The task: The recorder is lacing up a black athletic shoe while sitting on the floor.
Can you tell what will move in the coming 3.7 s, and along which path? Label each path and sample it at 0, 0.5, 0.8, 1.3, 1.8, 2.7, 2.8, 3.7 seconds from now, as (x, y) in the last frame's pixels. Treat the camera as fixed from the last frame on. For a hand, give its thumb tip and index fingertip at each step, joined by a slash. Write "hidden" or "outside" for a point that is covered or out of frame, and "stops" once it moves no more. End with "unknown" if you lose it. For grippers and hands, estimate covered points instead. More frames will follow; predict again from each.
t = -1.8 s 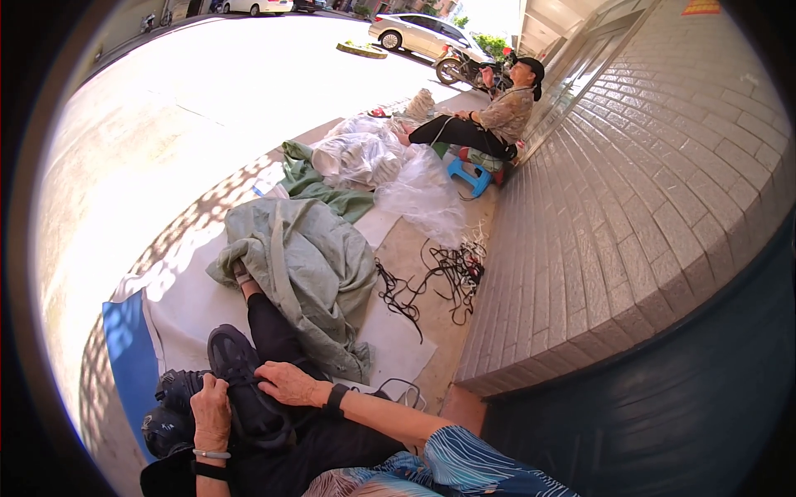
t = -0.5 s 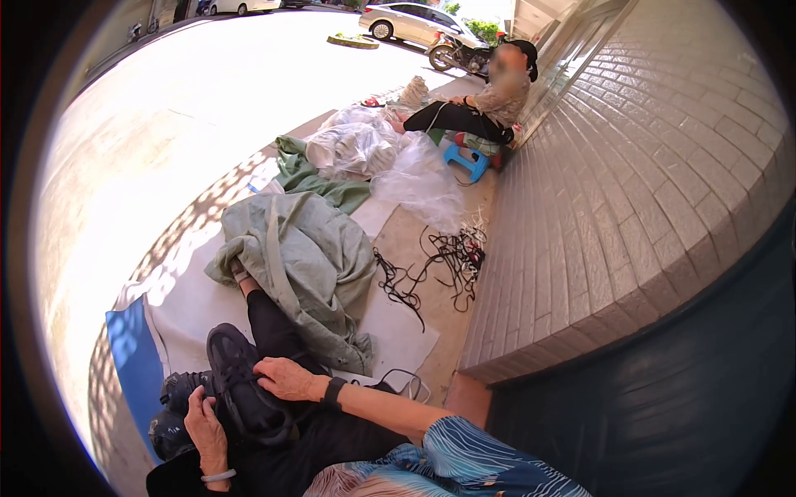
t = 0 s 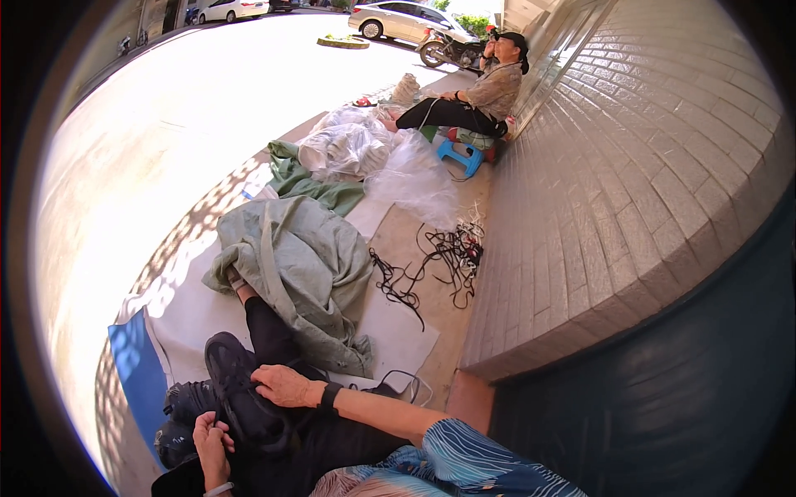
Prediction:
left hand: (216, 427)/(215, 416) (228, 414)/(234, 413) (223, 409)/(230, 411) (220, 415)/(225, 412) (233, 407)/(235, 409) (222, 385)/(225, 385) (224, 385)/(228, 386) (232, 405)/(221, 396)
right hand: (260, 390)/(255, 381) (277, 370)/(274, 366) (281, 368)/(277, 365) (300, 405)/(295, 396) (317, 414)/(313, 409) (310, 383)/(303, 374) (304, 399)/(295, 389) (297, 409)/(299, 404)

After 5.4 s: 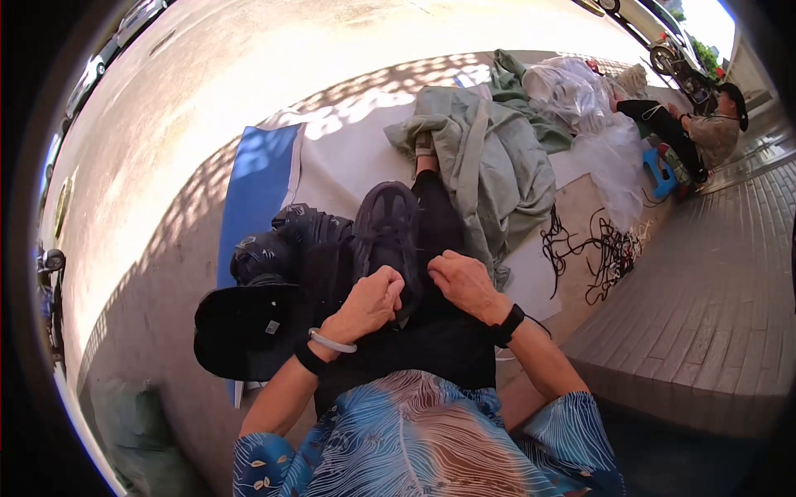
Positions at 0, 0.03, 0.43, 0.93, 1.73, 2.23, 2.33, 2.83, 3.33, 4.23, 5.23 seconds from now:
flat black shoelace: (389, 237) (390, 235) (394, 240) (396, 239) (395, 238) (396, 237) (397, 236) (396, 237) (396, 236) (396, 237) (374, 284)
left hand: (400, 299)/(396, 300) (397, 285)/(392, 286) (394, 256)/(391, 251) (393, 254)/(394, 248) (396, 258)/(397, 250) (399, 256)/(396, 247) (400, 255)/(396, 247) (398, 256)/(395, 248) (399, 256)/(397, 247) (399, 253)/(399, 250) (375, 406)/(374, 404)
right hand: (428, 287)/(430, 285) (430, 276)/(432, 274) (417, 244)/(417, 243) (416, 242)/(417, 244) (415, 245)/(418, 247) (419, 240)/(419, 242) (418, 238)/(418, 240) (414, 241)/(418, 244) (413, 244)/(416, 246) (411, 271)/(412, 256) (369, 327)/(364, 313)

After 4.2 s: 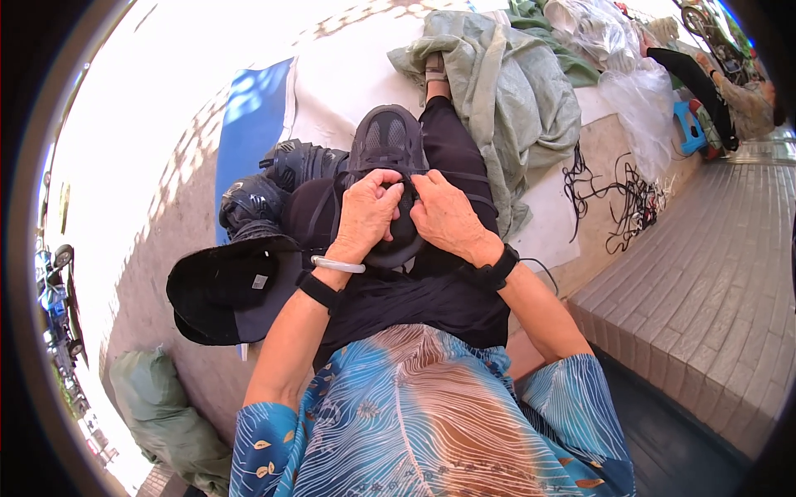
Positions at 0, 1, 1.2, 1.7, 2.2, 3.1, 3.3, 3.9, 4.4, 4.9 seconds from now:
black athletic shoe: (388, 183) (368, 197) (368, 197) (368, 197) (382, 192) (378, 170) (384, 181) (386, 177) (385, 187) (382, 194)
flat black shoelace: (398, 168) (362, 232) (359, 253) (348, 251) (352, 253) (385, 191) (393, 204) (391, 195) (384, 214) (384, 195)
left hand: (402, 186)/(402, 182) (361, 390)/(362, 384) (316, 270)/(347, 294) (345, 279)/(366, 292) (351, 317)/(367, 331) (360, 206)/(356, 205) (370, 196)/(362, 185) (364, 172)/(362, 176) (360, 226)/(356, 242) (364, 252)/(357, 254)
right hand: (416, 207)/(418, 190) (361, 281)/(355, 264) (325, 368)/(334, 358) (359, 397)/(310, 386) (412, 227)/(423, 199) (380, 242)/(368, 258) (376, 261)/(366, 276) (391, 240)/(381, 261) (373, 294)/(379, 288) (411, 240)/(431, 228)

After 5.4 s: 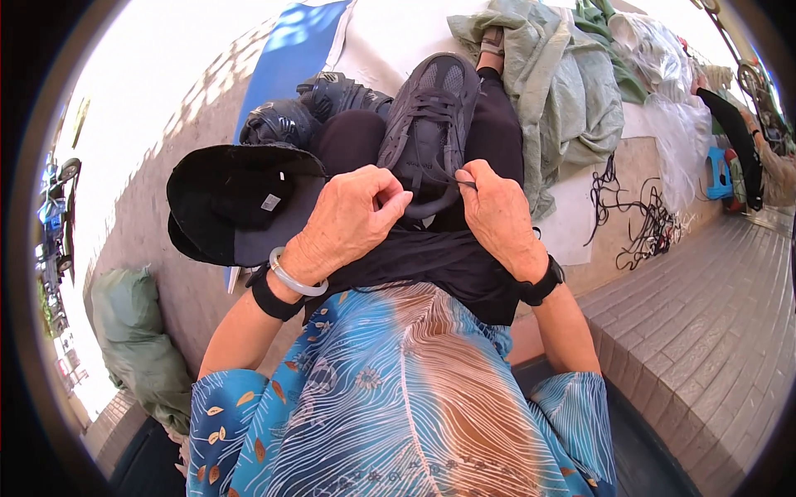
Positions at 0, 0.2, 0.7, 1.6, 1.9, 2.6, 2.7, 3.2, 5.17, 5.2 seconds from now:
flat black shoelace: (432, 140) (433, 135) (437, 134) (441, 134) (443, 129) (430, 147) (423, 148) (386, 161) (446, 138) (447, 139)
left hand: (401, 200)/(398, 189) (409, 211)/(417, 224) (403, 180)/(412, 188) (406, 175)/(429, 177) (410, 163)/(438, 165) (383, 166)/(424, 182) (373, 176)/(398, 203) (374, 162)/(385, 180) (381, 143)/(383, 128) (380, 145)/(381, 133)
right hand: (458, 184)/(474, 180) (455, 174)/(471, 165) (451, 180)/(467, 172) (463, 207)/(465, 169) (466, 208)/(467, 165) (435, 192)/(431, 207) (409, 200)/(412, 213) (326, 301)/(320, 285) (546, 160)/(546, 158) (547, 157)/(546, 153)

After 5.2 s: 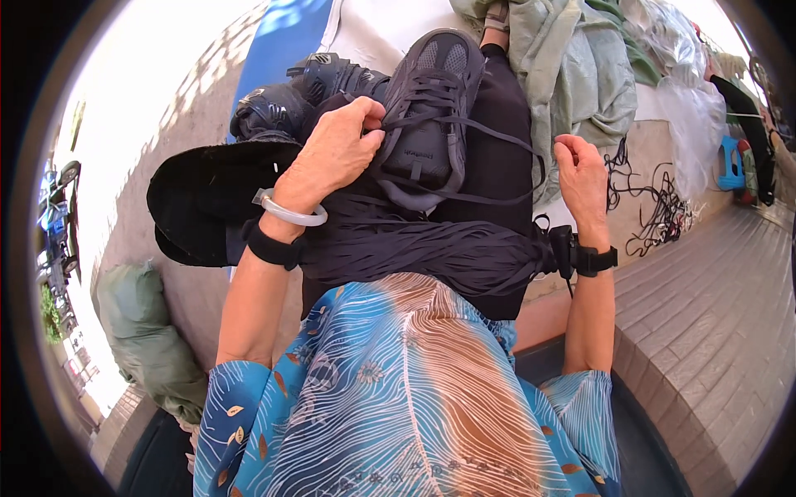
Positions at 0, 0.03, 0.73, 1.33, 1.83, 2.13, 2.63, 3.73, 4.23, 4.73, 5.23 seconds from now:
flat black shoelace: (448, 121) (448, 121) (435, 116) (437, 117) (438, 116) (434, 116) (437, 114) (431, 110) stops
left hand: (377, 128)/(378, 111) (375, 130)/(376, 117) (352, 88)/(358, 84) (356, 134)/(362, 122) (358, 146)/(370, 141) (370, 138)/(367, 147) (363, 126)/(380, 130) (386, 102)/(379, 106) (389, 99)/(385, 107) (394, 97)/(385, 97) (398, 99)/(392, 99)
right hand: (557, 145)/(556, 142) (557, 142)/(557, 137) (502, 161)/(504, 145) (489, 209)/(488, 198) (551, 185)/(552, 183) (533, 181)/(535, 174) (509, 186)/(509, 178) (482, 124)/(481, 123) (477, 122)/(479, 123) (469, 118)/(473, 120) (469, 123)/(487, 114)

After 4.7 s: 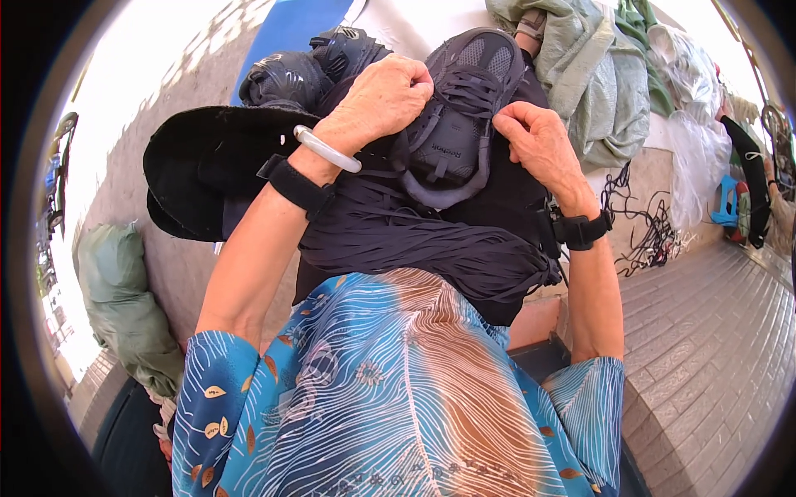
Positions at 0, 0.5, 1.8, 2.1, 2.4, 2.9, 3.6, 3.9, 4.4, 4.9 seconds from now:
flat black shoelace: (463, 102) (465, 102) (459, 90) (455, 91) (447, 89) (442, 90) (451, 114) (463, 111) stops
left hand: (428, 86)/(416, 84) (430, 89)/(423, 87) (420, 107)/(426, 87) (424, 110)/(423, 88) (422, 100)/(424, 83) (425, 101)/(423, 86) (437, 278)/(442, 267) (379, 288)/(377, 294) (254, 300)/(255, 310) (363, 175)/(340, 183)
right hand: (500, 122)/(502, 124) (502, 127)/(519, 121) (479, 130)/(482, 122) (444, 163)/(449, 161) (450, 118)/(456, 114) (442, 101)/(453, 101) (478, 256)/(474, 246) (503, 232)/(492, 223) (604, 322)/(595, 321) (553, 199)/(547, 197)

